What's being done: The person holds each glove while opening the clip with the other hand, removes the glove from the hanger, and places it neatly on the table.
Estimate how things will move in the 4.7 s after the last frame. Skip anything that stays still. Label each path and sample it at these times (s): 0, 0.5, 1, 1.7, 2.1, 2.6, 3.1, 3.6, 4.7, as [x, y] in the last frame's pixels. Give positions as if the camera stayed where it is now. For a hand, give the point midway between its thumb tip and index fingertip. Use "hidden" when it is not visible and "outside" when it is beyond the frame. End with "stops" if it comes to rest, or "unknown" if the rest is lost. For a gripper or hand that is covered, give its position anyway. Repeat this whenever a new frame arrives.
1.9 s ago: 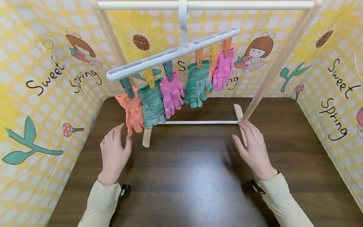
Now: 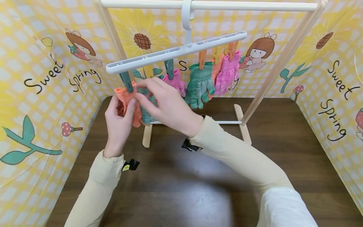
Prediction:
orange glove: [129, 104] [133, 110] [134, 114] [136, 116] [137, 117] [136, 121] [131, 125] [126, 127] [125, 116]
left hand: [128, 97] [126, 97] [123, 100] [124, 101] [126, 103] [125, 110] [121, 113] [115, 115] [115, 117]
right hand: [132, 93] [126, 85] [122, 80] [118, 78] [119, 79] [119, 79] [121, 81] [128, 89] [154, 110]

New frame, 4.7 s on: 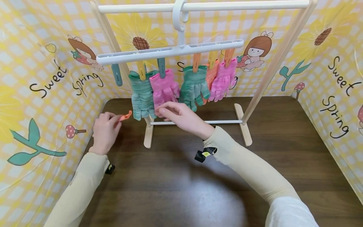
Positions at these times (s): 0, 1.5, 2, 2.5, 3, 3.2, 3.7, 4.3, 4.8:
orange glove: [125, 117] [119, 132] [114, 135] stops
left hand: [116, 118] [128, 133] [131, 128] [128, 116] [131, 99] [134, 95] [134, 95] [136, 100] [138, 100]
right hand: [152, 111] [173, 133] [181, 138] [182, 141] [183, 140] [183, 140] [182, 140] [167, 126] [147, 101]

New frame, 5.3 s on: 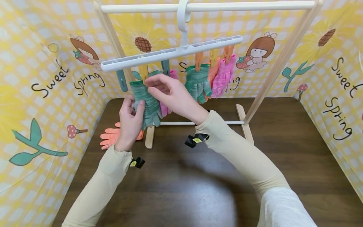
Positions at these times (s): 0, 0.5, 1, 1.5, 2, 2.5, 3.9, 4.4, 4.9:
green glove: [147, 105] [152, 106] [154, 108] [155, 108] [155, 108] [153, 114] [154, 123] [155, 127] [163, 127]
left hand: [137, 100] [141, 101] [142, 102] [144, 102] [143, 104] [143, 110] [143, 120] [146, 124] [154, 125]
right hand: [142, 87] [149, 83] [149, 76] [141, 70] [140, 70] [141, 70] [146, 79] [158, 87] [188, 108]

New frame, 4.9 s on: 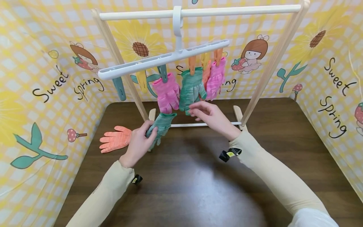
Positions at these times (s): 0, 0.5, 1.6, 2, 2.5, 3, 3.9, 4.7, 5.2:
green glove: [161, 128] [178, 127] [177, 140] stops
pink glove: [167, 93] [167, 93] [167, 93] [167, 93] [167, 93] [167, 93] [162, 96] [164, 99] [167, 102]
left hand: [152, 127] [165, 133] [176, 146] [176, 146] [159, 124] [149, 98] [157, 96] stops
right hand: [185, 109] [206, 121] [215, 137] [214, 142] [213, 143] [212, 142] [205, 132] [179, 93] [160, 71]

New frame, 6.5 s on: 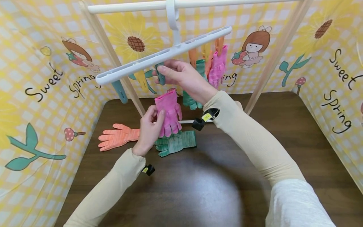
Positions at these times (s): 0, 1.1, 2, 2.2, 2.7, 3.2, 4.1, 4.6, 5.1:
pink glove: [169, 113] [180, 125] [212, 117] [221, 117] [226, 134] [222, 135] [223, 136] [219, 138] [219, 138]
left hand: [159, 111] [172, 122] [200, 121] [207, 121] [216, 134] [217, 141] [215, 142] [207, 133] [197, 118]
right hand: [152, 69] [179, 94] [234, 121] [240, 121] [244, 122] [245, 126] [239, 129] [237, 128] [232, 128]

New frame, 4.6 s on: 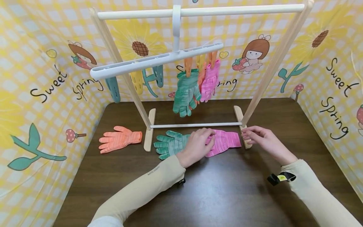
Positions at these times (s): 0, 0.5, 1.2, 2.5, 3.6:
green glove: [187, 92] [187, 92] [190, 90] [189, 96] [190, 104]
left hand: [208, 136] [198, 121] [178, 82] [178, 85] [177, 89]
right hand: [237, 131] [233, 132] [228, 131] [205, 92] [183, 69]

